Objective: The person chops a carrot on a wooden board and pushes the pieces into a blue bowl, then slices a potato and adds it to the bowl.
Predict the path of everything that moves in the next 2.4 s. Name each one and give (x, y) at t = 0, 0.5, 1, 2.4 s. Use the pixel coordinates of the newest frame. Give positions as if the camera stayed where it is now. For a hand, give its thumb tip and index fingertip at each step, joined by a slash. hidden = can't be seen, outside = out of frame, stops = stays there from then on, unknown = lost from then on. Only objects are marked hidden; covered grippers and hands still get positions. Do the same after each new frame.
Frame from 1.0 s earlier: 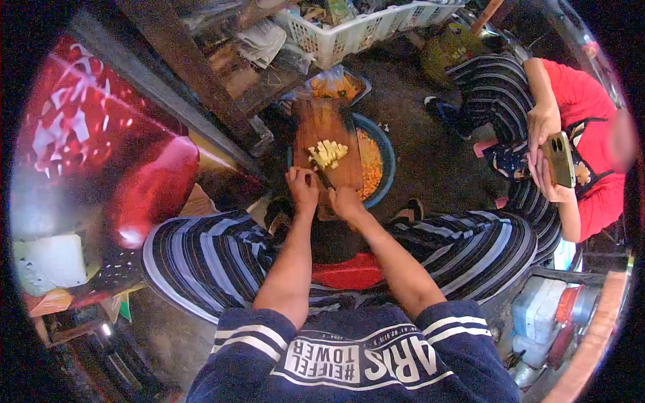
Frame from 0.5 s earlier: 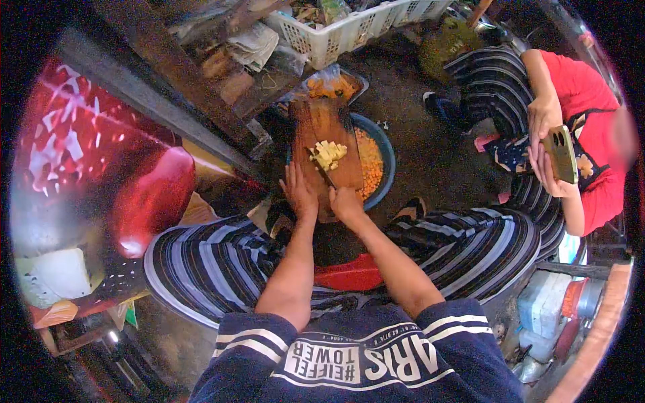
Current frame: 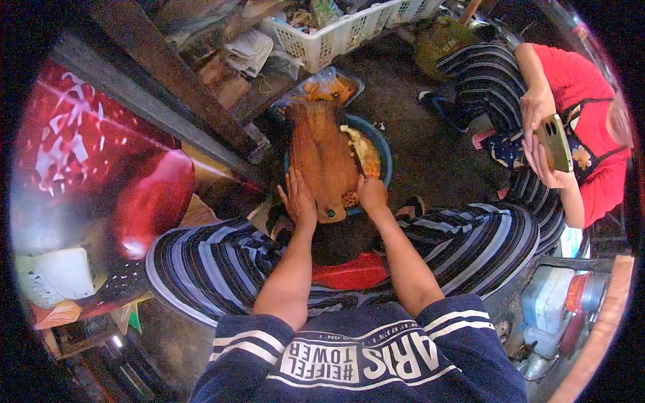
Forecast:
kitchen knife: (359, 164) (359, 158) (345, 170) (398, 166)
left hand: (305, 188)/(297, 171) (306, 197)/(298, 179) (317, 184)/(310, 164) (346, 144)/(344, 135)
right hand: (359, 176)/(365, 183) (359, 165)/(366, 170) (354, 182)/(357, 193) (394, 170)/(403, 173)

